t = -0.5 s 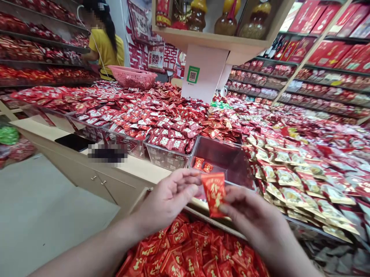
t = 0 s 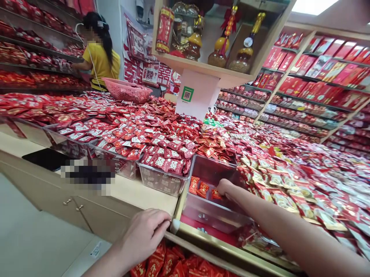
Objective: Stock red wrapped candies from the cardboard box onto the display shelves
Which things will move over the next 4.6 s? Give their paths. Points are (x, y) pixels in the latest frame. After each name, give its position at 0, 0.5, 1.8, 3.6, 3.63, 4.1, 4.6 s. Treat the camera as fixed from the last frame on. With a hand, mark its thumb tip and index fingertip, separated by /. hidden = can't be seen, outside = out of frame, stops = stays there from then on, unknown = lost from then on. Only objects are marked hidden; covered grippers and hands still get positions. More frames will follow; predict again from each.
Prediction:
red wrapped candy with gold lettering: (214, 206) (211, 197) (213, 192) stops
red wrapped candy with gold lettering: hidden hidden hidden (215, 248) (215, 243) (220, 211) (222, 197)
left hand: (167, 222)/(171, 223) (162, 222)/(168, 223) outside (218, 255)/(212, 235) (215, 250)/(211, 227) (168, 221)/(172, 221) (166, 224)/(172, 224)

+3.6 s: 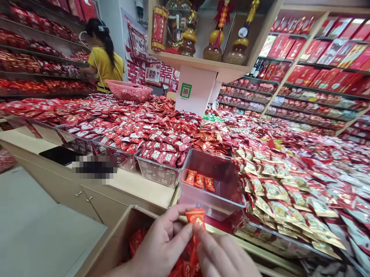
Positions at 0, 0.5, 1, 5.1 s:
red wrapped candy with gold lettering: (196, 222) (210, 198) (215, 188) (221, 188)
left hand: (193, 226)/(194, 210) (160, 207)/(165, 207) (158, 209)/(164, 210) (164, 206)/(166, 209)
right hand: (207, 251)/(199, 245) (211, 173)/(210, 175) (215, 191)/(214, 186) unknown

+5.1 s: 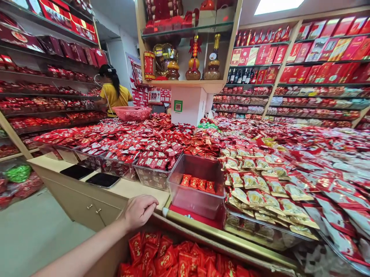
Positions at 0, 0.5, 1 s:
left hand: (155, 203)/(158, 206) (157, 206)/(161, 205) (172, 261)/(177, 254)

